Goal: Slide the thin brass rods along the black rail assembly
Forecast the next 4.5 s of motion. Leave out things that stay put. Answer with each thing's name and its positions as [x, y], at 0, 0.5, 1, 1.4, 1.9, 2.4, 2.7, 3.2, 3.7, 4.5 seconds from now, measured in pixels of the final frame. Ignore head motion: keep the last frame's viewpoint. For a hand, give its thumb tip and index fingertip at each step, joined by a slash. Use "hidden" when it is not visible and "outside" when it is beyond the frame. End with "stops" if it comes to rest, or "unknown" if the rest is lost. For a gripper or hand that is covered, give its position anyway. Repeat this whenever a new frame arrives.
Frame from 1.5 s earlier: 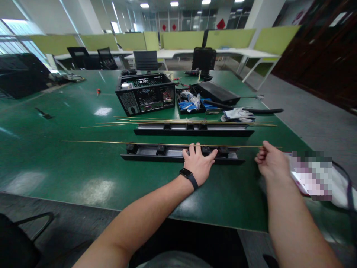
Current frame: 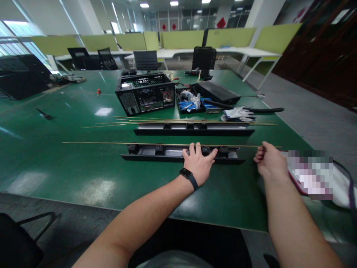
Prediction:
thin brass rod: [168, 144] [178, 144] [159, 143] [159, 144] [175, 145] [179, 144] [181, 144] [183, 144] [182, 144] [180, 144]
left hand: [213, 159]/[216, 150] [213, 159]/[216, 149] [213, 160]/[216, 149] [213, 160]/[216, 149] [213, 160]/[216, 149] [209, 171]/[212, 156] [170, 171]/[170, 158] [150, 159]/[142, 148] [153, 161]/[148, 150] [171, 168]/[166, 152]

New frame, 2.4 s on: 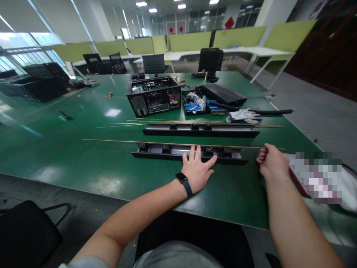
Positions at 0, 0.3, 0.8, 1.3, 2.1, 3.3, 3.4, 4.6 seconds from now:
left hand: [212, 170]/[215, 156] [175, 168]/[176, 156] [157, 157]/[150, 147] [160, 159]/[156, 149] [176, 166]/[171, 151] [185, 166]/[179, 149] [186, 167]/[180, 149] [210, 158]/[203, 145]

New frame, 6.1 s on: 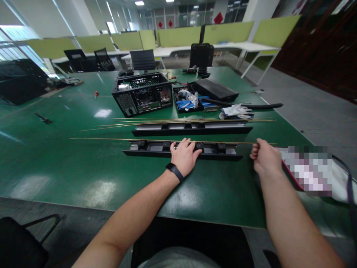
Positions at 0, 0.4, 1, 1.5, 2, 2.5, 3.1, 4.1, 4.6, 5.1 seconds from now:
thin brass rod: [173, 141] [174, 141] [174, 140] [175, 140] [174, 141] [160, 140] [180, 141] [171, 141] [180, 140] [177, 140]
left hand: [199, 149]/[197, 144] [204, 155]/[197, 148] [213, 167]/[207, 145] [215, 168]/[207, 145] [218, 166]/[208, 142] [219, 164]/[208, 144] stops
right hand: [254, 139]/[258, 144] [255, 140]/[258, 144] [255, 140]/[258, 144] [255, 140]/[257, 144] [254, 138]/[257, 144] [234, 137]/[236, 144] [264, 142]/[266, 145] [257, 140]/[263, 145] [266, 144]/[270, 146] [261, 141]/[265, 145]

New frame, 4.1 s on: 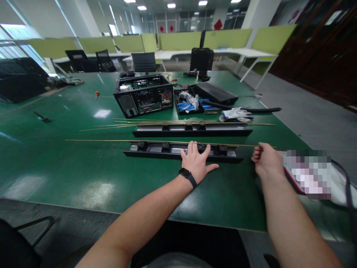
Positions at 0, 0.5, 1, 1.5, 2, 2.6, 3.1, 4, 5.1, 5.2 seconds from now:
thin brass rod: [171, 142] [180, 142] [178, 142] [164, 142] [169, 142] [171, 142] [172, 142] [170, 142] [156, 142] [156, 142]
left hand: [218, 165]/[209, 145] [217, 165]/[209, 145] [217, 166]/[208, 146] [217, 166]/[208, 146] [201, 174]/[197, 153] [153, 155]/[142, 145] [156, 158]/[149, 146] [208, 174]/[202, 151] [220, 172]/[207, 147] [220, 171]/[208, 148]
right hand: [257, 143]/[263, 147] [266, 146]/[270, 148] [262, 144]/[265, 148] [246, 141]/[250, 146] [246, 141]/[250, 146] [246, 142]/[250, 146] [247, 142]/[250, 146] [247, 141]/[250, 146] [233, 139]/[236, 147] [233, 139]/[235, 147]

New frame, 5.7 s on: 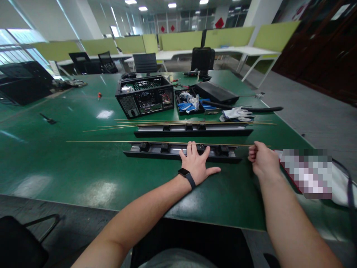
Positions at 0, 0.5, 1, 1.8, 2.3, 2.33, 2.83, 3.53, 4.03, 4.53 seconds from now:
thin brass rod: [169, 143] [176, 143] [156, 142] [167, 142] [162, 142] [163, 142] [175, 142] [166, 142] [176, 142] [158, 142]
right hand: [252, 141]/[254, 146] [260, 142]/[262, 147] [233, 140]/[234, 147] [248, 139]/[253, 146] [241, 140]/[244, 146] [245, 140]/[248, 145] [257, 142]/[261, 147] [245, 139]/[249, 146] [258, 142]/[261, 147] [234, 140]/[236, 147]

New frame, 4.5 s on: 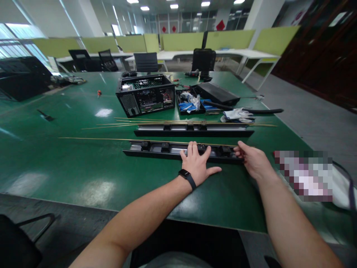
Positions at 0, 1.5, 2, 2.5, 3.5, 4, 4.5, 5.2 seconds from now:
thin brass rod: [158, 141] [159, 140] [175, 141] [188, 143] [153, 140] [153, 141] [172, 142] [179, 142]

